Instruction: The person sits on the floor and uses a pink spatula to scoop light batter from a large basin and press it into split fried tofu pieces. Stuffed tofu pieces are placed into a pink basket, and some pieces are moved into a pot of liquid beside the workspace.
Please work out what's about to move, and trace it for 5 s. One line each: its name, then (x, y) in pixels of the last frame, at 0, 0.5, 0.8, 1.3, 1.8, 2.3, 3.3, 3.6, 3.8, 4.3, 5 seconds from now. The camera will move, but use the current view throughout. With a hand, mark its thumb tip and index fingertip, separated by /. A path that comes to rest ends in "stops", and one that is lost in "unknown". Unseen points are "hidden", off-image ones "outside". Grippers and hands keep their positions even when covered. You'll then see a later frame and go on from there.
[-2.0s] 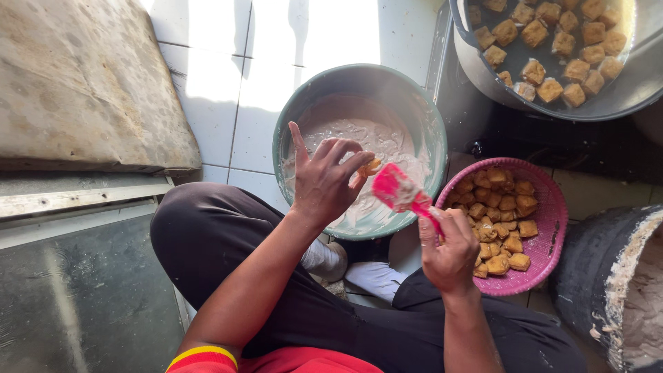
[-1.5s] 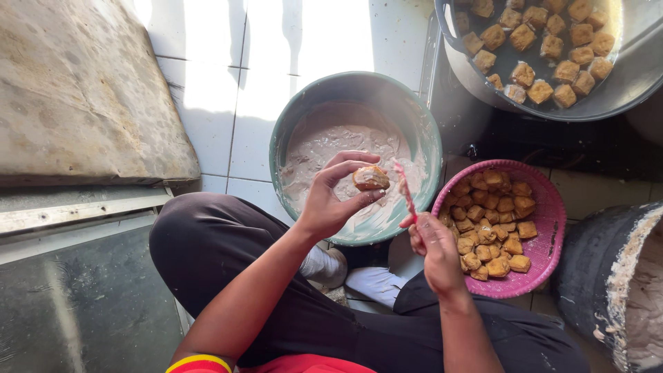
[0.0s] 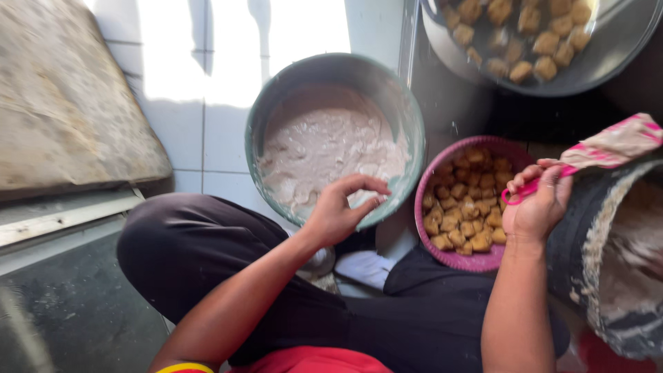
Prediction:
pink spatula: (590, 155) (482, 163) (497, 162) (408, 139) (338, 191) (356, 202) (425, 162) (427, 163) (427, 164) (388, 182) (400, 173)
fried tofu piece: hidden hidden (453, 163) (346, 166) (320, 158) (308, 148) (388, 197) (384, 197) (385, 205) (349, 169) (381, 165)
left hand: (381, 199)/(385, 192) (372, 189)/(380, 183) (377, 186)/(381, 175) (355, 165)/(359, 160) (319, 155)/(313, 147) (295, 144)/(306, 143) (387, 210)/(379, 196) (373, 195)/(373, 195) (371, 197)/(381, 194) (355, 167)/(355, 167) (378, 188)/(370, 150)
right hand: (560, 164)/(546, 162) (438, 163)/(451, 170) (445, 152)/(460, 173) (374, 175)/(379, 172) (355, 200)/(356, 200) (366, 223)/(360, 218) (397, 198)/(400, 189) (394, 201)/(398, 190) (401, 204)/(403, 194) (400, 203)/(377, 211) (406, 197)/(407, 191)

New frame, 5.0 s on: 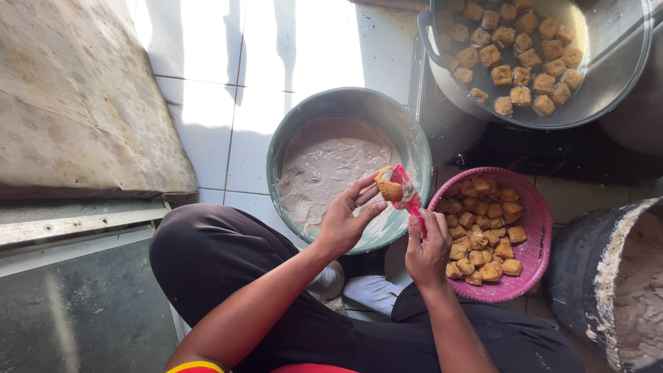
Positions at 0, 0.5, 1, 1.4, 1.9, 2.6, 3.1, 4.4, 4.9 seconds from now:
pink spatula: (407, 195) (401, 198) (393, 200) (433, 201) (595, 92) (507, 195) (501, 188) (409, 198) (407, 195)
fried tofu piece: (390, 185) (360, 177) (366, 186) (398, 220) hidden hidden hidden hidden hidden
fried tofu piece: hidden hidden hidden hidden hidden hidden (458, 199) (381, 194) (388, 193)
left hand: (385, 206)/(379, 172) (367, 190)/(361, 168) (372, 198)/(367, 178) (401, 236)/(402, 211) (392, 221)/(395, 202) (384, 207)/(386, 201) (371, 193)/(375, 181) (374, 190)/(382, 193) (364, 188)/(380, 188)
right hand: (412, 217)/(414, 212) (411, 219)/(413, 214) (408, 222)/(399, 222) (394, 233)/(396, 220) (550, 115)/(551, 108) (466, 194)/(481, 204) (458, 191)/(469, 202) (415, 216)/(393, 222) (410, 212)/(405, 210)

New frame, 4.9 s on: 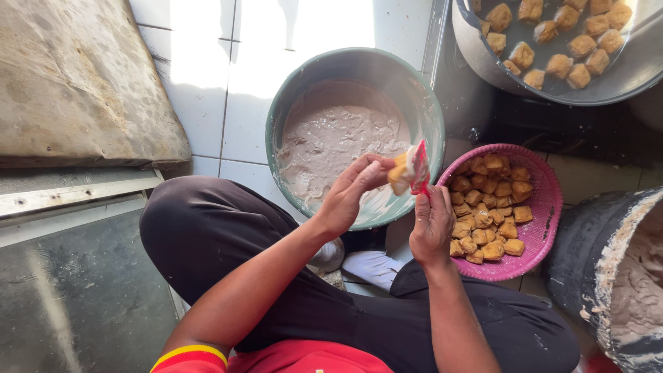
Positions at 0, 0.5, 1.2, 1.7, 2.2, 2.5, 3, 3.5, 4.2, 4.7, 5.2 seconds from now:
pink spatula: (420, 174) (420, 170) (405, 189) (459, 176) (654, 101) (557, 181) (509, 170) (446, 144) (359, 193) (365, 193) (430, 173)
fried tofu piece: (401, 172) (373, 164) (387, 185) (415, 193) hidden hidden hidden hidden hidden hidden hidden
fried tofu piece: hidden hidden hidden hidden hidden hidden (474, 175) (379, 164) (343, 150) (340, 149) (394, 200)
left hand: (375, 166)/(392, 166) (376, 176)/(377, 154) (385, 195)/(394, 173) (402, 218)/(406, 162) (396, 202)/(403, 173) (396, 196)/(403, 173) (372, 162)/(375, 141) (379, 163)/(385, 153) (331, 154)/(352, 131) (336, 152)/(335, 125) (395, 200)/(393, 201)
right hand: (423, 193)/(416, 190) (428, 193)/(433, 189) (415, 211)/(404, 213) (413, 202)/(417, 191) (600, 111)/(578, 108) (506, 179)/(508, 182) (468, 174)/(477, 172) (407, 180)/(411, 174) (378, 197)/(380, 198) (377, 213)/(371, 214) (392, 210)/(406, 202)

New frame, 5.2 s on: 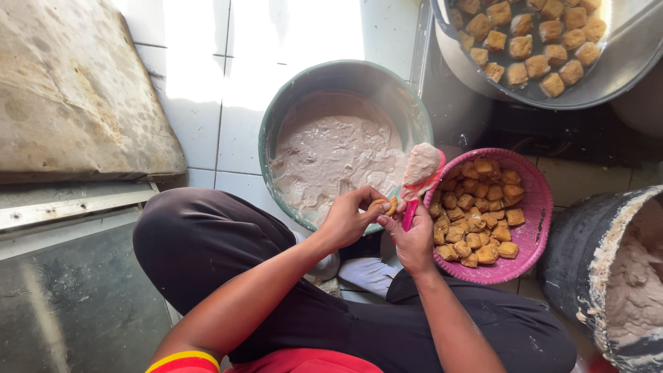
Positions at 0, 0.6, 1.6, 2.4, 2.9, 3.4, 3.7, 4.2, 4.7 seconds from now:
pink spatula: (417, 178) (429, 174) (416, 187) (380, 205) (430, 188) (544, 93) (593, 116) (502, 183) (507, 176)
fried tofu piece: (383, 206) (398, 207) (387, 181) (355, 172) (385, 201) (495, 106) hidden hidden hidden
left hand: (385, 206)/(383, 207) (388, 208)/(395, 208) (385, 208)/(377, 158) (352, 176)/(366, 141) (390, 218)/(387, 164) (397, 222)/(399, 175) (388, 203)/(392, 173) (384, 190)/(388, 172) (388, 197)/(393, 180)
right hand: (382, 216)/(395, 208) (407, 212)/(408, 205) (422, 206)/(429, 197) (400, 220)/(407, 209) (396, 224)/(396, 208) (489, 118)/(490, 112) (555, 135)/(545, 137) (462, 181)/(478, 195) (448, 189)/(471, 201)

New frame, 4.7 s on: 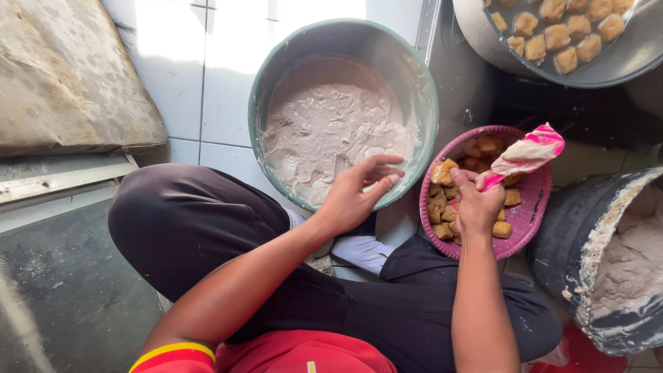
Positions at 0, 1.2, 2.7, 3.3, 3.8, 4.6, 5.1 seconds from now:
pink spatula: (518, 159) (429, 170) (428, 160) (602, 60) (562, 181) (453, 151) (366, 162)
fried tofu piece: (444, 172) (386, 163) (380, 181) (547, 69) hidden hidden hidden
fried tofu piece: hidden hidden hidden hidden hidden (403, 167) (346, 138)
left hand: (395, 179)/(401, 160) (380, 165)/(379, 163) (383, 198)/(384, 173) (407, 210)/(418, 165) (402, 198)/(408, 170) (398, 185)/(395, 162) (345, 137)/(330, 135)
right hand: (454, 169)/(478, 183) (428, 194)/(398, 195) (421, 196)/(412, 188) (532, 83)/(532, 89) (531, 162)/(520, 182) (410, 169)/(407, 168) (378, 170)/(375, 166)

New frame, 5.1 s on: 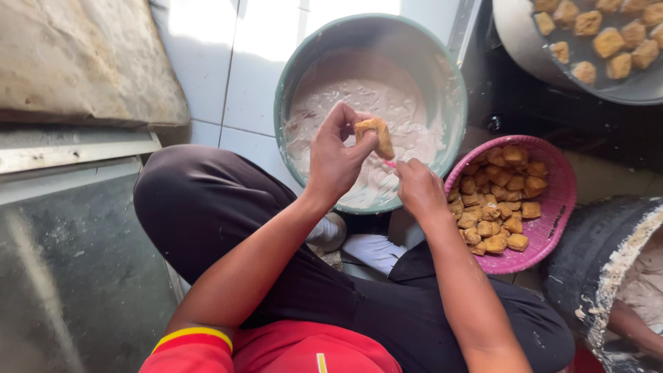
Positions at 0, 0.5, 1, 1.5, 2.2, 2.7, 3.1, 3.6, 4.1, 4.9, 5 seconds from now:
pink spatula: (387, 162) (363, 192) (419, 166) (448, 166) (447, 167) (454, 170) (528, 130) outside (478, 187) (521, 172) (487, 160)
fried tofu piece: (375, 135) (354, 113) (378, 143) (426, 152) (404, 144) (403, 160) (475, 154) hidden hidden hidden hidden
fried tofu piece: hidden hidden hidden hidden hidden hidden hidden hidden hidden (459, 211) (437, 208)
left hand: (374, 134)/(359, 130) (349, 108)/(347, 105) (387, 145)/(375, 147) (412, 179)/(415, 129) (405, 162)/(415, 131) (404, 178)/(405, 152) (427, 201)/(431, 163) (416, 187)/(420, 161) (420, 191)/(423, 168) (420, 202)/(431, 182) (423, 204)/(439, 192)
right hand: (399, 171)/(397, 167) (385, 203)/(377, 196) (433, 196)/(412, 193) (454, 193)/(461, 182) (465, 200)/(476, 188) (449, 208)/(430, 197) (470, 167)/(471, 167) (622, 184)/(603, 191) (449, 218)/(463, 214) (473, 218)/(487, 209) (447, 216)/(457, 203)

